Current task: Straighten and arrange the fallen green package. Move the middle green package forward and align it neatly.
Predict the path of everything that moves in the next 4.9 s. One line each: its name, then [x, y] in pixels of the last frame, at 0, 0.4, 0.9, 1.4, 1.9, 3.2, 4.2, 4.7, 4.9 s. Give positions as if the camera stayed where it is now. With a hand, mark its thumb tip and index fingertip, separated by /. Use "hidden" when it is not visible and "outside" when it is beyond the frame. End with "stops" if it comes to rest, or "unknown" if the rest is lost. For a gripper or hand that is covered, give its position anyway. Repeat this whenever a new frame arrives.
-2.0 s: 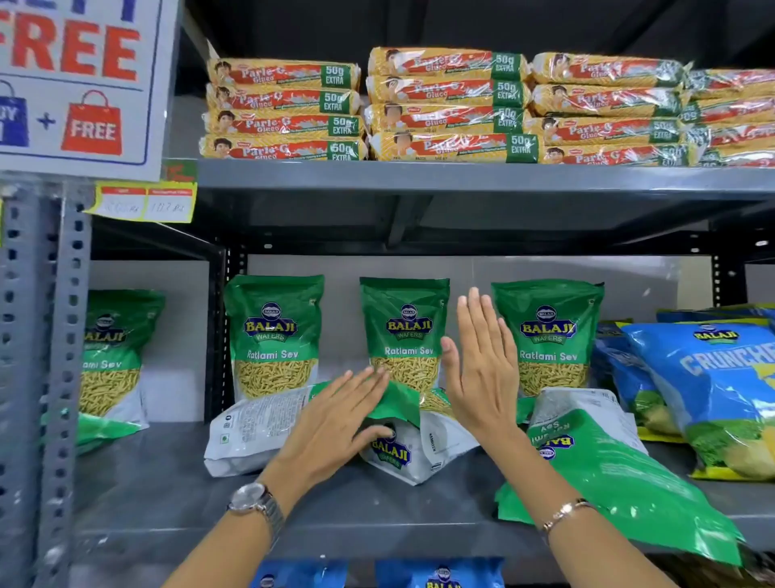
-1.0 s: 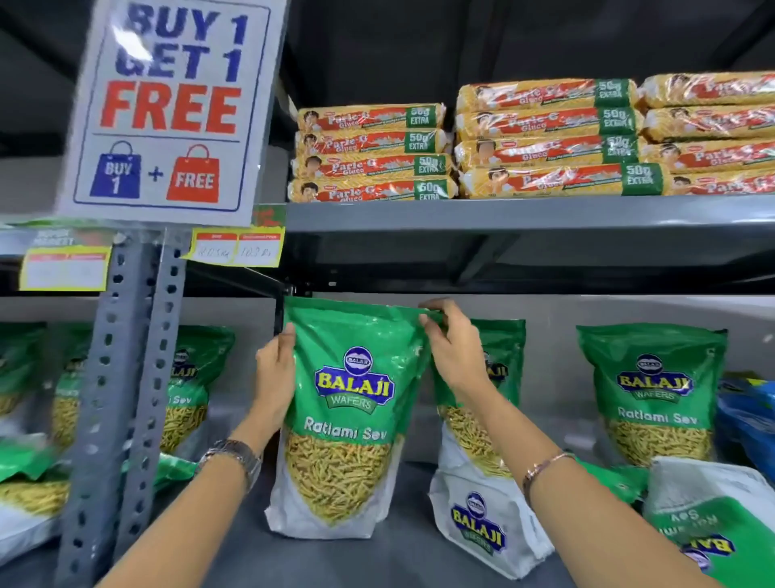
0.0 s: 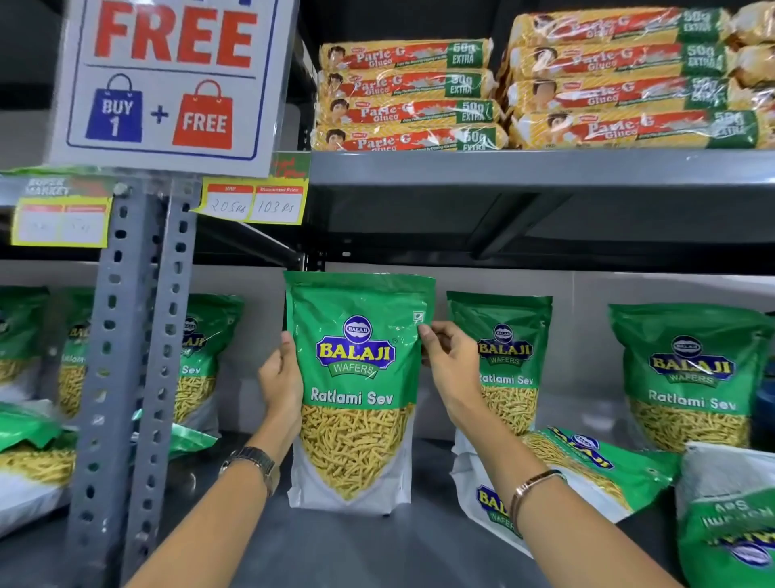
green Balaji Ratlami Sev pouch: [355, 392] [355, 391] [352, 397] [345, 403] stops
green Balaji Ratlami Sev pouch: [569, 479] [569, 479] [569, 479] [569, 479] [569, 479] [557, 421] [542, 409] stops
left hand: [286, 333]/[301, 356] [292, 346]/[305, 362] [334, 414]/[332, 420] [317, 426]/[320, 423] [372, 413]/[338, 372] [539, 504]/[496, 456] [539, 513]/[486, 431] [552, 483]/[488, 422] [477, 354]/[462, 358]
right hand: [422, 327]/[418, 330] [382, 363]/[412, 351] [341, 448]/[379, 417] [331, 464]/[379, 430] [464, 434]/[511, 396] [544, 478]/[575, 376] [559, 515]/[584, 433] [567, 472]/[580, 433] [602, 412]/[597, 404]

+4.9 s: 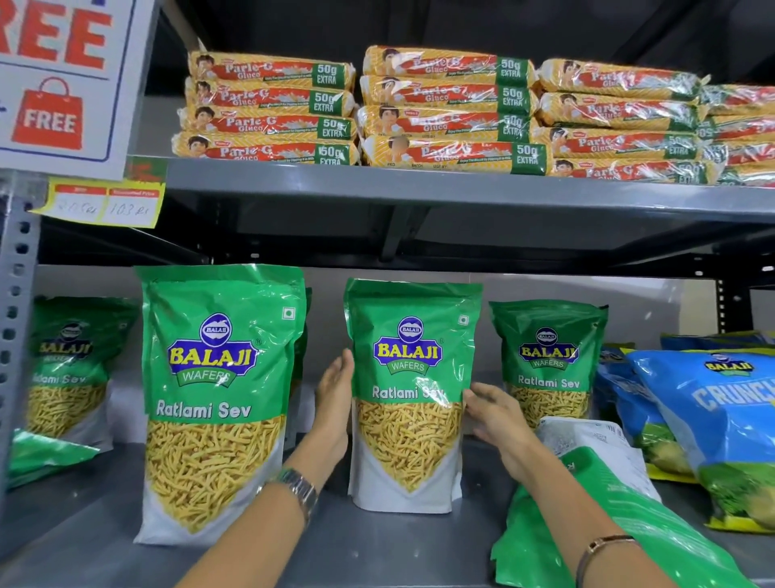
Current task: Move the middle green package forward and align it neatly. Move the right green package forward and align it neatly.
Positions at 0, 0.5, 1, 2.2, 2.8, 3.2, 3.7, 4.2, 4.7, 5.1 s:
green Balaji Ratlami Sev pouch: [612, 507] [612, 507] [612, 507] [612, 507] [576, 476] [583, 412] [567, 409] [558, 404] stops
left hand: [354, 349]/[349, 354] [351, 315]/[346, 315] [396, 415]/[385, 416] [445, 523]/[404, 441] [611, 546]/[585, 476] [555, 353]/[565, 335] [527, 285]/[522, 291] [517, 296]/[504, 303] [537, 330]/[513, 348] [614, 467]/[544, 424]
right hand: [462, 395]/[463, 389] [468, 399]/[465, 397] [430, 453]/[448, 428] outside/[720, 572] [673, 469]/[679, 466] [668, 330]/[679, 328] [652, 310]/[642, 300] [649, 322]/[647, 314] [648, 358]/[642, 360] [617, 455]/[603, 441]

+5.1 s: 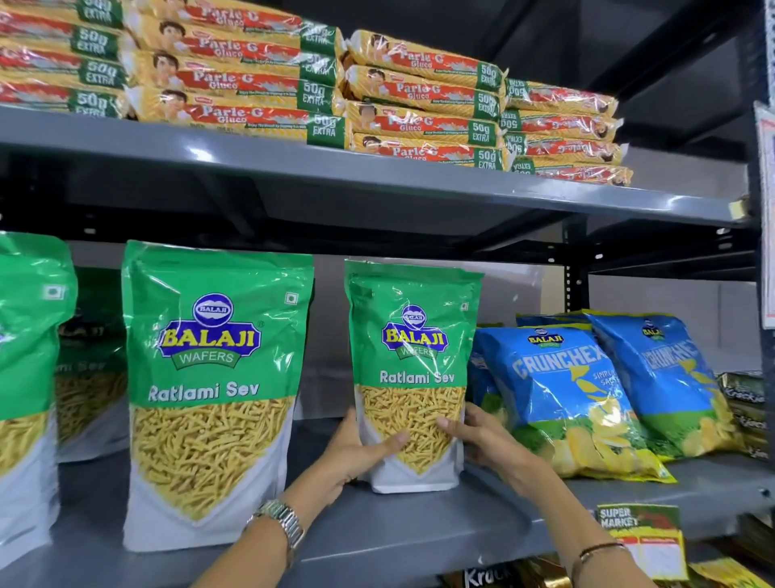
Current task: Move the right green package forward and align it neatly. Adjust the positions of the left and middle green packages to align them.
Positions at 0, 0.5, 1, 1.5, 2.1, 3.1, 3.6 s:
green Balaji Ratlami Sev pouch: [27, 394] [27, 394] [27, 394] [27, 394] [27, 394] [27, 394] outside
green Balaji Ratlami Sev pouch: [214, 393] [214, 393] [214, 393] [214, 393] [217, 391] [239, 390] [239, 390]
green Balaji Ratlami Sev pouch: [412, 376] [421, 380] [426, 379] [444, 377] [451, 381] stops
left hand: [418, 435]/[381, 401] [412, 484]/[379, 425] [403, 492]/[368, 426] [425, 492]/[386, 424] [169, 524]/[162, 444] outside outside
right hand: [430, 425]/[433, 413] [444, 445]/[445, 422] [441, 505]/[444, 424] [458, 495]/[469, 415] [189, 508]/[255, 428] [97, 463]/[169, 413] outside

